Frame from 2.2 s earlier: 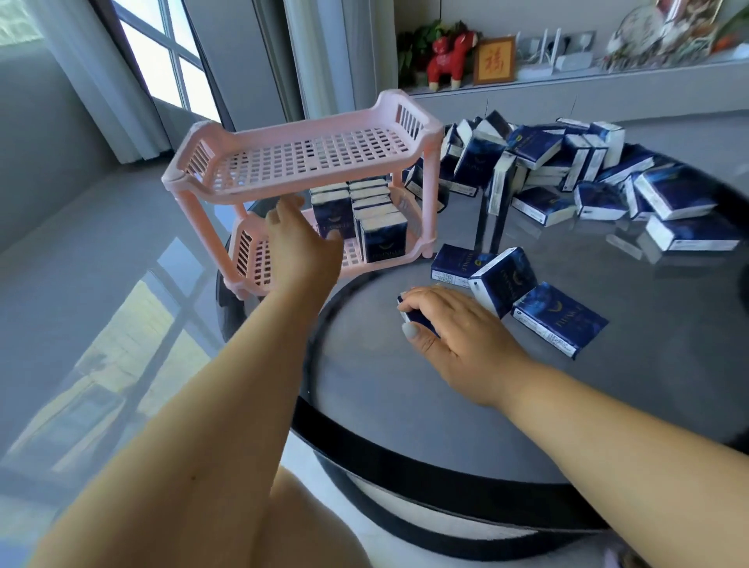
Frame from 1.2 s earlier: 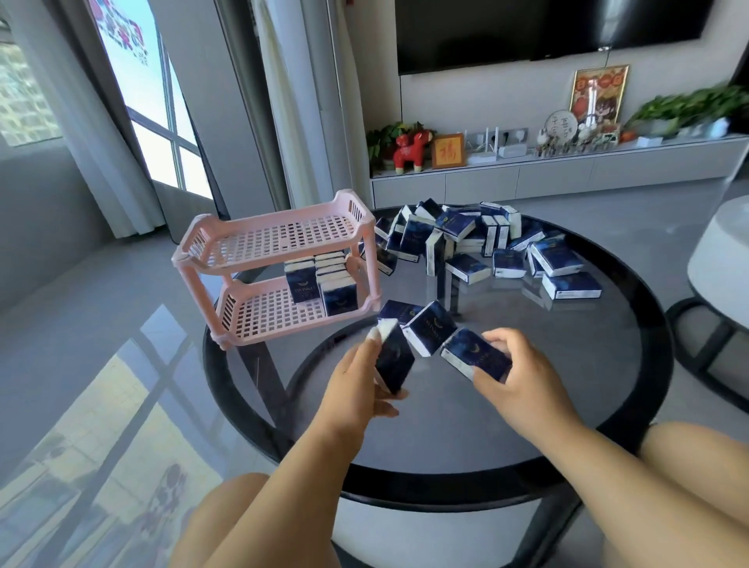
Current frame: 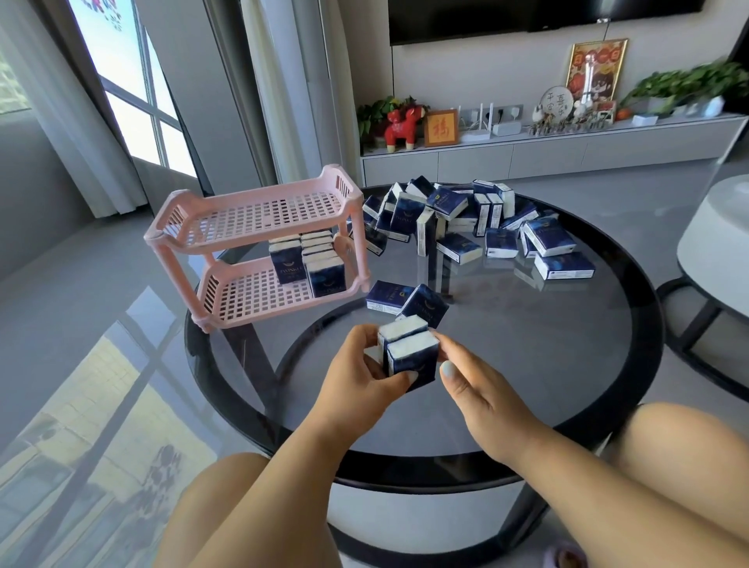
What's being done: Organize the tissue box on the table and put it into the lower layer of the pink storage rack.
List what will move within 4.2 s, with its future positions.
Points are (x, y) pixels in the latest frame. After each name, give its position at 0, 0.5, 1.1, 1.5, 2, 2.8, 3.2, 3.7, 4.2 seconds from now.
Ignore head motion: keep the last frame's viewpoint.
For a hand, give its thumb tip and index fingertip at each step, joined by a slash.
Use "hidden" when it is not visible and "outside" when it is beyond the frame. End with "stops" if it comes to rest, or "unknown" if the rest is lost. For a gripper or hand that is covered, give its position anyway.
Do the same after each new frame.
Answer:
dark blue tissue pack: (399, 340) (387, 342) (295, 312) (267, 277) (284, 266) (289, 261) (287, 252) stops
dark blue tissue pack: (413, 357) (397, 361) (310, 328) (275, 289) (286, 276) (289, 273) (285, 273) (288, 267) (288, 267)
dark blue tissue pack: (424, 307) (424, 307) (424, 307) (424, 307) (424, 307) (424, 307) (424, 307) (415, 308) (419, 321)
left hand: (413, 371)/(396, 333) (404, 369)/(389, 341) (314, 336)/(293, 314) (279, 297)/(254, 277) (291, 279)/(272, 260) (288, 284)/(270, 270) (287, 276)/(263, 267) (352, 305)/(359, 283) (375, 308)/(396, 280)
right hand: (448, 360)/(425, 322) (436, 374)/(413, 341) (369, 359)/(365, 360) (337, 347)/(344, 349) (335, 347)/(344, 352) (336, 345)/(343, 351) (335, 346)/(345, 352) (400, 315)/(407, 303) (428, 320)/(439, 291)

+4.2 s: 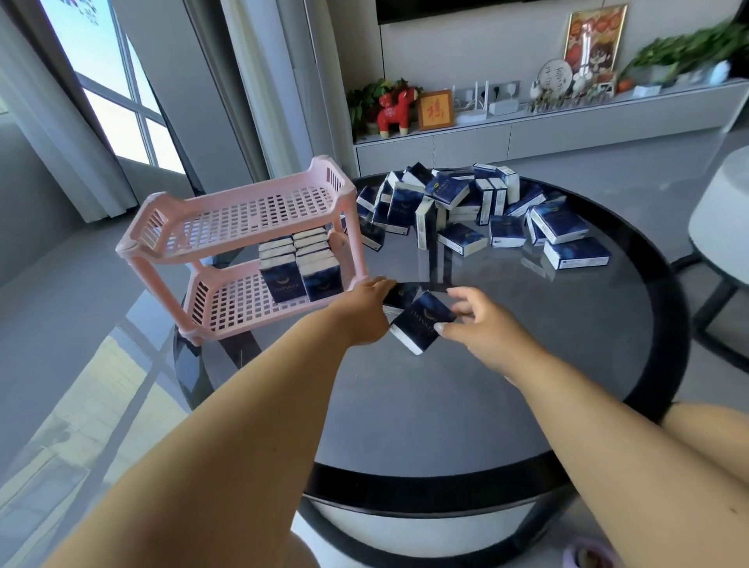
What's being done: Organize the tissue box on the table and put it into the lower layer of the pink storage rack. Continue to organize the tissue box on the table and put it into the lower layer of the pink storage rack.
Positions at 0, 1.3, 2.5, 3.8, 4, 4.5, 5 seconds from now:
dark blue tissue pack: (403, 295) (402, 326) (260, 280) (280, 270) stops
dark blue tissue pack: (423, 322) (442, 330) (277, 289) (289, 288) (291, 286) (285, 292) (285, 292)
left hand: (375, 311)/(396, 279) (378, 323)/(397, 334) (286, 298)/(250, 281) (283, 286)/(275, 253) (284, 288)/(278, 252) (364, 308)/(365, 296) (450, 278)/(441, 271)
right hand: (433, 322)/(443, 289) (441, 322)/(447, 302) (431, 330)/(420, 340) (426, 324)/(425, 343) (425, 325)/(426, 345) (430, 323)/(434, 347) (505, 227)/(508, 241)

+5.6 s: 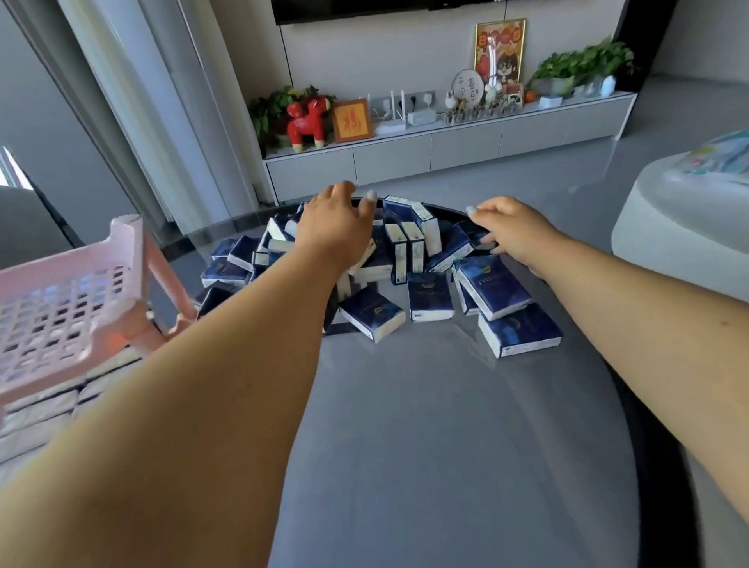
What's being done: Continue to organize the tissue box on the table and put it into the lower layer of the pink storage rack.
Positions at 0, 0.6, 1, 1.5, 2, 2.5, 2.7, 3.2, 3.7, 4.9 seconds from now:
dark blue tissue pack: (372, 313) (372, 313) (402, 413) (335, 495) outside outside outside outside outside outside
dark blue tissue pack: (521, 330) (521, 330) (532, 455) outside outside outside outside outside outside outside
dark blue tissue pack: (491, 285) (491, 285) (515, 417) outside hidden hidden hidden hidden hidden hidden
dark blue tissue pack: hidden hidden hidden (377, 420) (303, 471) stops
left hand: (369, 190)/(351, 184) (428, 260)/(404, 240) (431, 336)/(404, 295) (366, 489)/(339, 421) outside/(214, 564) outside outside outside outside outside
right hand: (465, 209)/(470, 218) (453, 256)/(451, 244) (465, 309)/(461, 293) (400, 402)/(389, 384) (472, 511)/(441, 463) outside/(466, 543) outside/(451, 555) outside outside outside

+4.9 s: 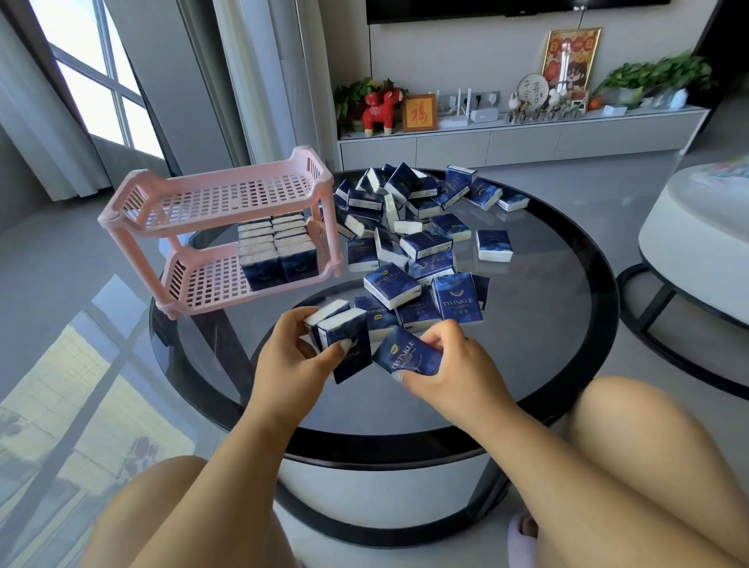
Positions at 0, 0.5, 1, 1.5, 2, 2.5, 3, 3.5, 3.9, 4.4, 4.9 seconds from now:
dark blue tissue pack: (328, 324) (340, 324) (328, 319) (363, 315) (372, 316) (353, 323) (208, 278) (195, 249) (199, 238) (217, 229) (221, 226)
dark blue tissue pack: (346, 342) (360, 339) (343, 328) (374, 329) (381, 330) (360, 336) (217, 288) (205, 256) (208, 243) (221, 235) (223, 231)
dark blue tissue pack: (406, 355) (389, 331) (375, 329) (404, 344) (391, 355) (368, 363) (225, 312) (213, 278) (219, 262) (227, 255) (226, 251)
left hand: (347, 340)/(324, 312) (355, 334)/(347, 325) (368, 324)/(333, 316) (393, 352)/(363, 312) (400, 373)/(370, 307) (378, 375)/(355, 328) (243, 325)/(212, 287) (228, 283)/(191, 258) (231, 264)/(198, 248) (240, 264)/(217, 246) (231, 260)/(220, 242)
right hand: (395, 371)/(424, 343) (396, 350)/(392, 319) (403, 359)/(385, 320) (398, 363)/(412, 298) (417, 340)/(396, 303) (398, 344)/(377, 311) (310, 311)/(303, 316) (258, 305)/(281, 297) (255, 314)/(280, 287) (255, 319)/(281, 294) (246, 315)/(281, 293)

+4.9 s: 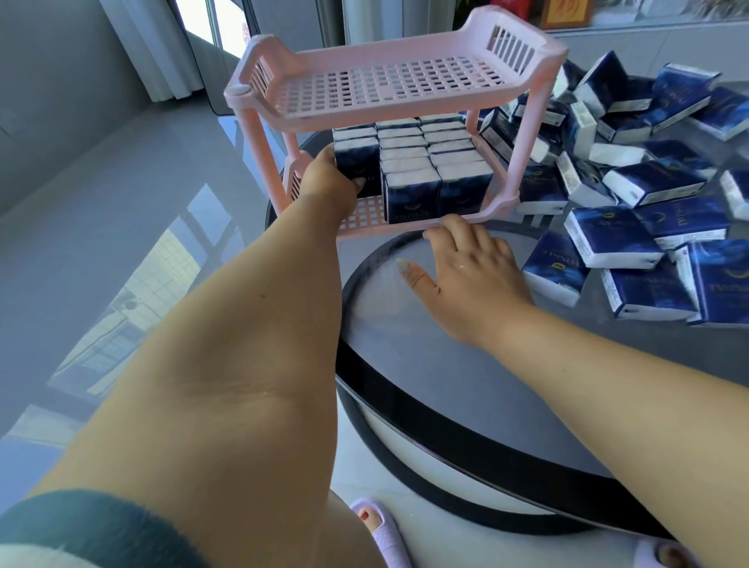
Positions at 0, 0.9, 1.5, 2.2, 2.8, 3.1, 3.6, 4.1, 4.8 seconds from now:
dark blue tissue pack: (556, 268) (556, 268) (566, 260) (565, 284) (575, 252) (642, 307) (632, 269) (601, 293) (394, 233)
dark blue tissue pack: (613, 237) (613, 237) (648, 247) (677, 264) (746, 274) (712, 301) (645, 307) (610, 335) (413, 262)
left hand: (361, 178)/(346, 153) (356, 154)/(345, 137) (589, 320)/(595, 274) (596, 328)/(581, 247) (595, 222)/(581, 232) (659, 239)/(663, 293) (637, 331)/(631, 265) (603, 352)/(590, 287) (415, 271)/(376, 222)
right hand: (402, 259)/(429, 230) (409, 258)/(430, 242) (643, 290)/(616, 282) (674, 316)/(676, 293) (739, 290)/outside (741, 307)/outside (707, 310)/(677, 274) (638, 354)/(625, 269) (490, 246)/(474, 227)

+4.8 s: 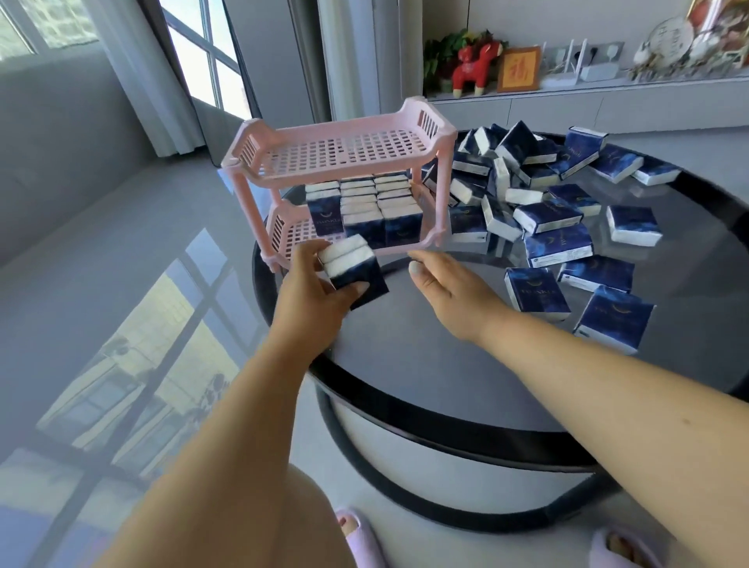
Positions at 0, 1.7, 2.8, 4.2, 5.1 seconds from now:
dark blue tissue pack: (344, 256) (325, 205) stops
dark blue tissue pack: (359, 278) (329, 224) stops
dark blue tissue pack: (536, 293) (536, 293) (536, 293) (460, 281) (508, 305)
dark blue tissue pack: (614, 320) (614, 320) (614, 320) (576, 319) (550, 323)
left hand: (362, 284)/(332, 249) (308, 257)/(320, 246) (369, 247)/(341, 233) (465, 296)/(452, 275) (494, 304)/(496, 291)
right hand: (411, 263)/(409, 252) (390, 269)/(401, 253) (423, 251)/(427, 242) (550, 325)/(599, 299) (554, 310)/(565, 290)

